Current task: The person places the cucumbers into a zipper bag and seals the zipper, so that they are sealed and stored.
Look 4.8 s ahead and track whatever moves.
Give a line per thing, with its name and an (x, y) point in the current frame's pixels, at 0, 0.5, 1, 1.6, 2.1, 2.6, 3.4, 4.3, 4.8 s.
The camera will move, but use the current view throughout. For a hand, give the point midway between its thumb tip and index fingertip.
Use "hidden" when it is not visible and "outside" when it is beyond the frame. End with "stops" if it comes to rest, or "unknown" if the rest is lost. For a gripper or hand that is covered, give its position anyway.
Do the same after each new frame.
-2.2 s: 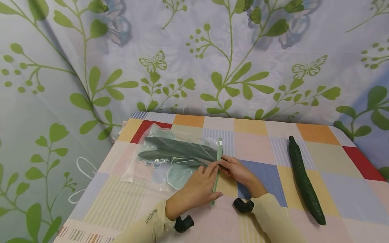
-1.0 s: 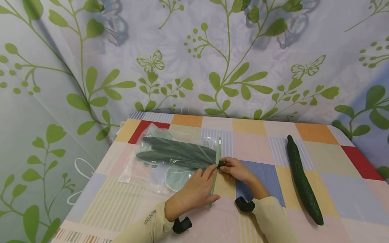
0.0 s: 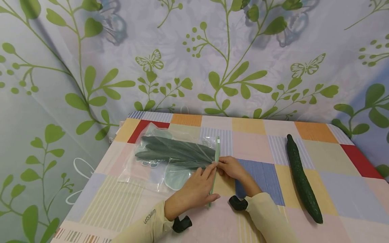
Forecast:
long dark green cucumber: (300, 178) (300, 178) (300, 178) (300, 178) (300, 178) (300, 178) (302, 177) (305, 176) (281, 176)
right hand: (219, 167) (217, 167) (217, 166) (239, 174) (265, 184) (297, 185) (313, 197) (324, 196) (305, 195)

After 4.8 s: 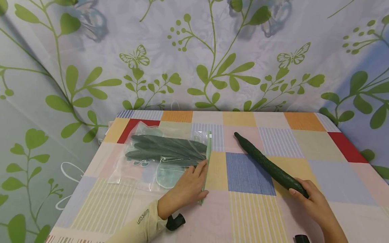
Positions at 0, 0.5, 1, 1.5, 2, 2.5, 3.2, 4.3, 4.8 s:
long dark green cucumber: (270, 167) (259, 174) (252, 174) (239, 167) (216, 160) (197, 156) (176, 149) stops
right hand: (294, 184) (288, 189) (281, 182) (267, 170) (247, 165) (229, 160) (210, 154) (221, 160) (220, 158)

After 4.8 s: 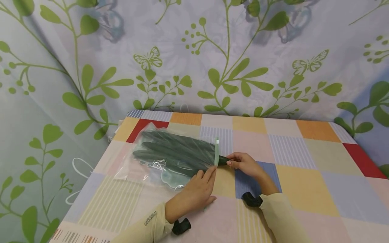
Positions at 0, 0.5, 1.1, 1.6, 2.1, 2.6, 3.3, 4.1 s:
long dark green cucumber: (186, 152) (182, 151) (178, 150) (174, 150) (173, 150) (172, 149) (172, 152) (172, 152)
left hand: (219, 185) (216, 183) (215, 180) (214, 179) (213, 181) (214, 180) (213, 180) (213, 186)
right hand: (229, 162) (223, 160) (218, 159) (210, 160) (211, 160) (214, 161) stops

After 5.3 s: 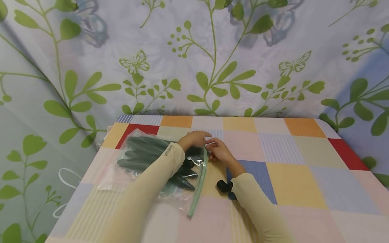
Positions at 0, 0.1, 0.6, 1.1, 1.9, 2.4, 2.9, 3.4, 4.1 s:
left hand: (213, 139) (213, 141) (209, 141) (208, 136) (209, 135) (207, 134) (206, 133) (205, 130) (203, 127)
right hand: (209, 145) (209, 146) (208, 147) (207, 153) (208, 157) (206, 155) (206, 154) (204, 163) (203, 181)

